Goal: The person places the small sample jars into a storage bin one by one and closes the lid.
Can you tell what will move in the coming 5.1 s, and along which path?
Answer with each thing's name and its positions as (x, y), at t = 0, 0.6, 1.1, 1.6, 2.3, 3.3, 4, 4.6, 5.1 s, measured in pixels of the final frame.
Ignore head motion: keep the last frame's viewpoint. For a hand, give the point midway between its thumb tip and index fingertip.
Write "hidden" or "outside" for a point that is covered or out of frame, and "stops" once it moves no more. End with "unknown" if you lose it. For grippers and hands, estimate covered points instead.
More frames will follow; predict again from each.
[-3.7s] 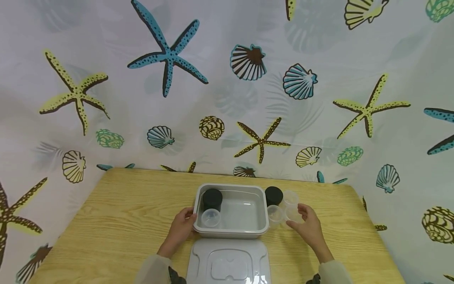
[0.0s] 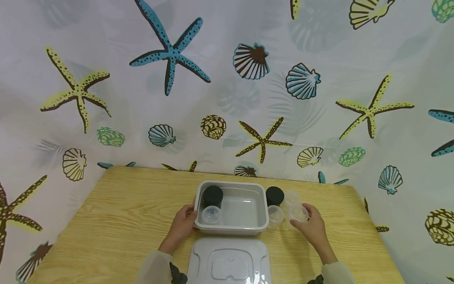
small clear plastic jar: (299, 214) (297, 210) (295, 207) (292, 204) (281, 198) (259, 197) (248, 199) (239, 199) (235, 199)
right hand: (279, 206) (278, 202) (276, 199) (273, 197) (263, 191) (243, 190) (232, 193) (225, 193) (221, 193)

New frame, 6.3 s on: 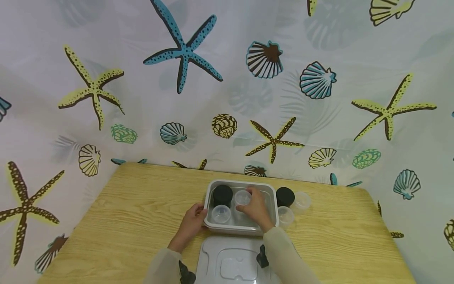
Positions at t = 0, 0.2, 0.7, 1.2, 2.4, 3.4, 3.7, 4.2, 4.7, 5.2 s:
right hand: (228, 193) (228, 193) (228, 193) (230, 193) (246, 193) (264, 199) (266, 200) (269, 202) (268, 203) (266, 206)

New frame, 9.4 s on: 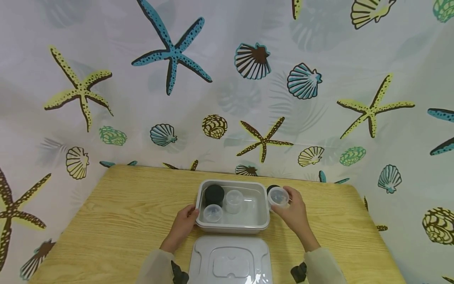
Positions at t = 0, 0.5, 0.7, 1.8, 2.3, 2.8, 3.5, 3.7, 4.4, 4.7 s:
small clear plastic jar: (278, 198) (274, 197) (272, 196) (260, 198) (255, 200) (250, 203) (244, 207) (243, 208) (238, 208) (237, 209)
right hand: (261, 191) (257, 190) (254, 190) (244, 192) (240, 194) (235, 196) (230, 201) (228, 201) (224, 204) (223, 204)

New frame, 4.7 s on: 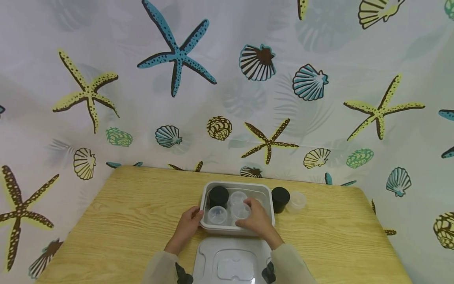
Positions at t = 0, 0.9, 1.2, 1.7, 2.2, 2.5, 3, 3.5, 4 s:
right hand: (227, 205) (224, 206) (224, 207) (224, 207) (225, 207) (227, 206) (232, 204) (238, 202) (246, 198)

